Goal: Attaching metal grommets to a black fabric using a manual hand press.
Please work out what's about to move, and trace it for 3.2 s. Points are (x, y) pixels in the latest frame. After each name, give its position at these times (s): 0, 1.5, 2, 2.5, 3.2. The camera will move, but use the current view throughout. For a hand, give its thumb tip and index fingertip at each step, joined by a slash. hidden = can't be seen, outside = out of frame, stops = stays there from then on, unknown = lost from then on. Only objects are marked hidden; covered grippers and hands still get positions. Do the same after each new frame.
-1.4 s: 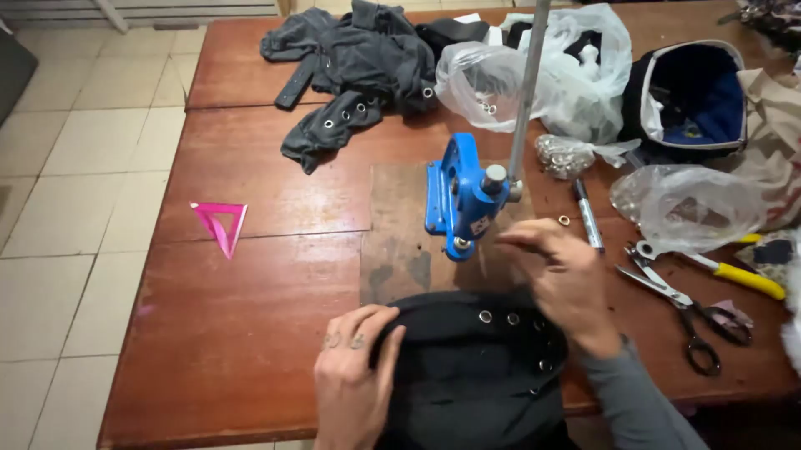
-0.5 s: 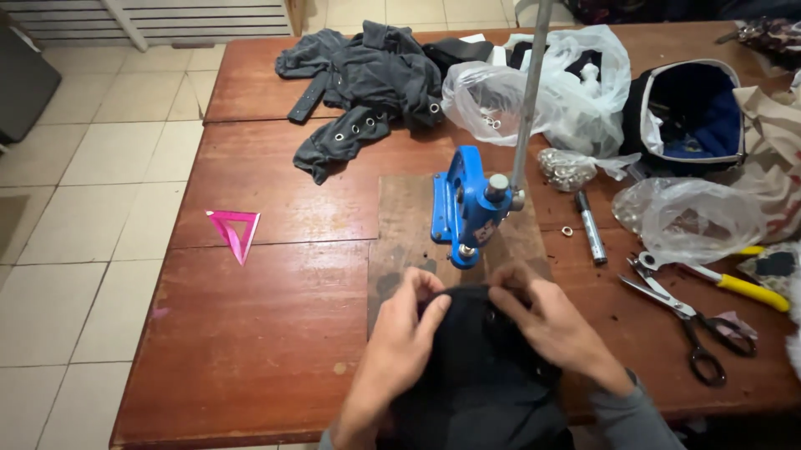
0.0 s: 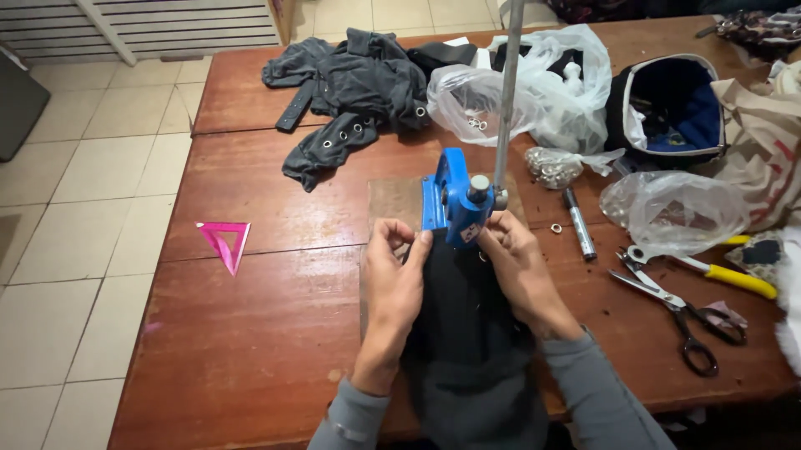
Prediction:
thin metal washer ring: hidden hidden hidden (529, 210) (505, 212)
left hand: (426, 233)/(409, 237) (460, 259)/(450, 236) stops
right hand: (477, 228)/(470, 223) (508, 208)/(532, 185) (523, 197)/(524, 192) (532, 206)/(530, 209) (528, 218)/(518, 208)

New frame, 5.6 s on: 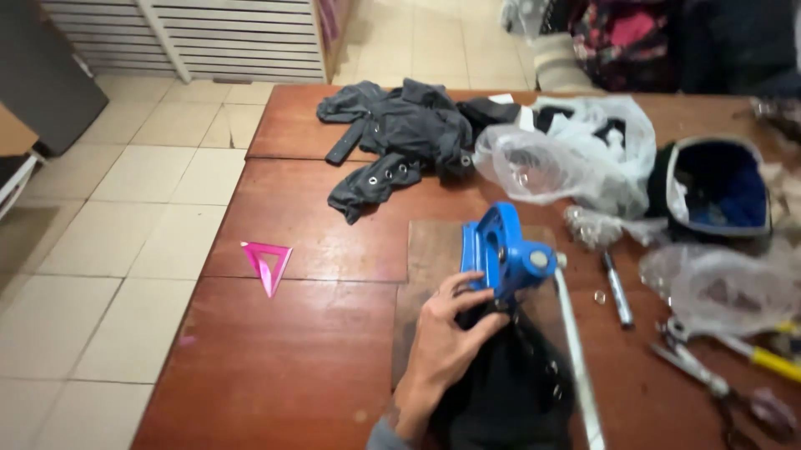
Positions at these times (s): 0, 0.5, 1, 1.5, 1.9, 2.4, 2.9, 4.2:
black fabric piece with grommets: (503, 387) (499, 387) (511, 412) (494, 417) (508, 428) outside outside outside
silver grommet: hidden hidden (501, 299) (490, 306) (559, 356) outside hidden hidden
left hand: (502, 318)/(493, 291) (499, 318)/(493, 292) (501, 319)/(490, 290) (454, 332)/(448, 316) (435, 382)/(432, 378) outside outside (362, 424)/(342, 441)

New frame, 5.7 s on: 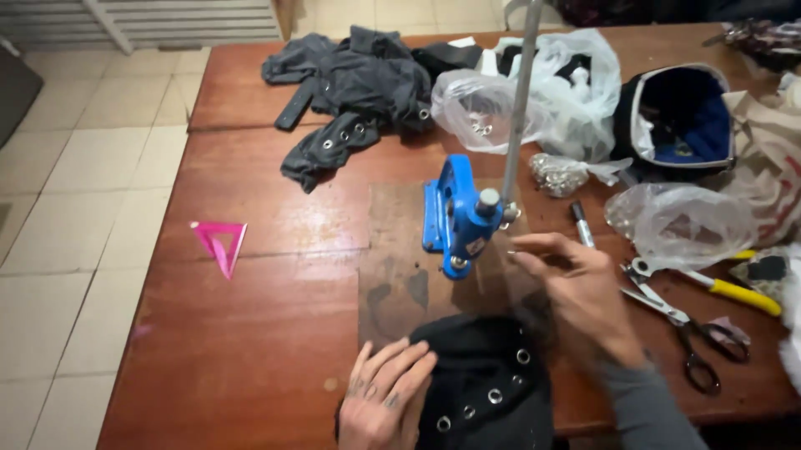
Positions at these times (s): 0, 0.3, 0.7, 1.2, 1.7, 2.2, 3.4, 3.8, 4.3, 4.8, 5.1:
black fabric piece with grommets: (476, 385) (471, 397) (475, 400) (482, 416) (468, 423) (462, 396) (464, 364) (464, 370) (466, 380) (466, 390) (470, 393)
silver grommet: (512, 254) (458, 267) (457, 265) (457, 265) (457, 265) (457, 265) hidden hidden hidden hidden hidden
left hand: (427, 377)/(429, 354) (429, 379)/(431, 355) (457, 330)/(450, 301) (469, 376)/(460, 359) (455, 384)/(442, 371) (453, 333)/(446, 333) (434, 253)/(411, 238) (461, 272)/(454, 248) (460, 281)/(451, 253) (465, 288)/(451, 262) (465, 287)/(448, 259)
right hand: (522, 258)/(518, 242) (467, 267)/(465, 256) (505, 295)/(503, 270) (519, 392)/(521, 359) (501, 377)/(510, 341) (498, 315)/(498, 299) (464, 248)/(460, 240) (469, 247)/(475, 230) (481, 246)/(492, 225) outside (545, 165)/(553, 152)

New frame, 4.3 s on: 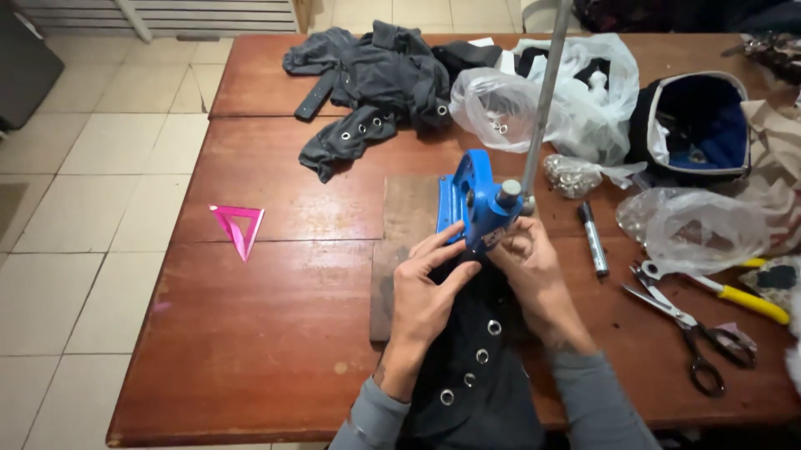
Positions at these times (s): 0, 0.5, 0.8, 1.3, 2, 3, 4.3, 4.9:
black fabric piece with grommets: (473, 363) (474, 370) (478, 373) (475, 367) (474, 368) (474, 369) (465, 350) (475, 345)
metal lever of blue hand press: (547, 90) (552, 76) (551, 82) (551, 82) (551, 82) (551, 82) (569, 279) (557, 167)
thin metal washer ring: hidden hidden (530, 221) (533, 210) (480, 258) (469, 258) hidden hidden
right hand: (495, 235)/(507, 216) outside (565, 157)/(574, 145) (543, 207)/(547, 210) (490, 263)/(489, 257) (477, 261)/(482, 246) (689, 400)/(662, 390) unknown

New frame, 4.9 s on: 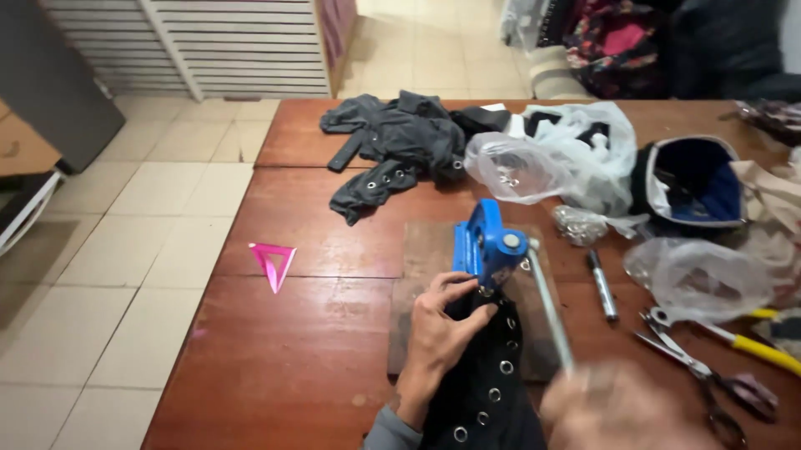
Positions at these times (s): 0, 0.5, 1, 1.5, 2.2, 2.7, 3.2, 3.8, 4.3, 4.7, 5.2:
black fabric piece with grommets: (486, 381) (484, 399) (483, 398) (471, 384) (488, 407) (504, 445) (487, 411) stops
metal lever of blue hand press: (553, 219) (542, 148) stops
silver grommet: hidden (485, 297) (484, 296) (479, 299) (532, 342) (535, 362) (538, 381) (536, 374) stops
handful of silver grommets: hidden hidden hidden hidden hidden hidden hidden hidden (525, 283) (525, 293) (527, 301)
left hand: (490, 312)/(478, 283) (489, 313)/(478, 283) (488, 315)/(479, 284) (453, 328)/(428, 289) (453, 373)/(452, 364) unknown

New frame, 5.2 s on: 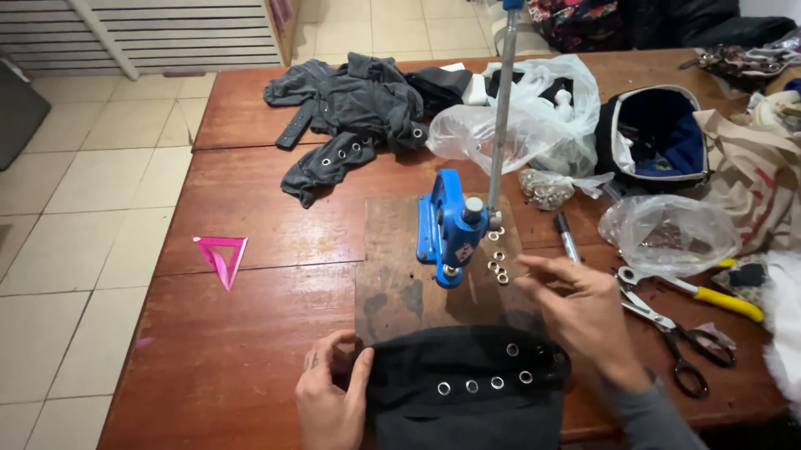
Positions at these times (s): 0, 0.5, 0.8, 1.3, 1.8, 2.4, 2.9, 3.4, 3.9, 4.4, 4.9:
black fabric piece with grommets: (466, 387) (460, 392) (461, 399) (474, 405) (480, 412) (465, 414) (460, 357) (458, 361) (457, 359) (454, 361) (466, 371)
silver grommet: (518, 271) (455, 266) (450, 269) (455, 276) (455, 276) (455, 276) hidden hidden hidden hidden hidden
left hand: (367, 349)/(354, 335) (358, 350)/(353, 338) (358, 352)/(354, 339) (390, 343)/(383, 322) (463, 350)/(456, 333) (443, 334)/(433, 324) (428, 256)/(429, 266) (434, 257)/(420, 255) (460, 275)/(453, 250) (459, 282)/(452, 254) (458, 284)/(452, 252)
right hand: (524, 280)/(522, 257) (469, 266)/(467, 252) (463, 274)/(460, 261) (479, 294)/(494, 250) (510, 345)/(512, 334) (476, 340)/(477, 338) (467, 255)/(461, 252) (466, 254)/(465, 249) (468, 249)/(467, 239) (465, 252)/(473, 239) (514, 244)/(519, 232)

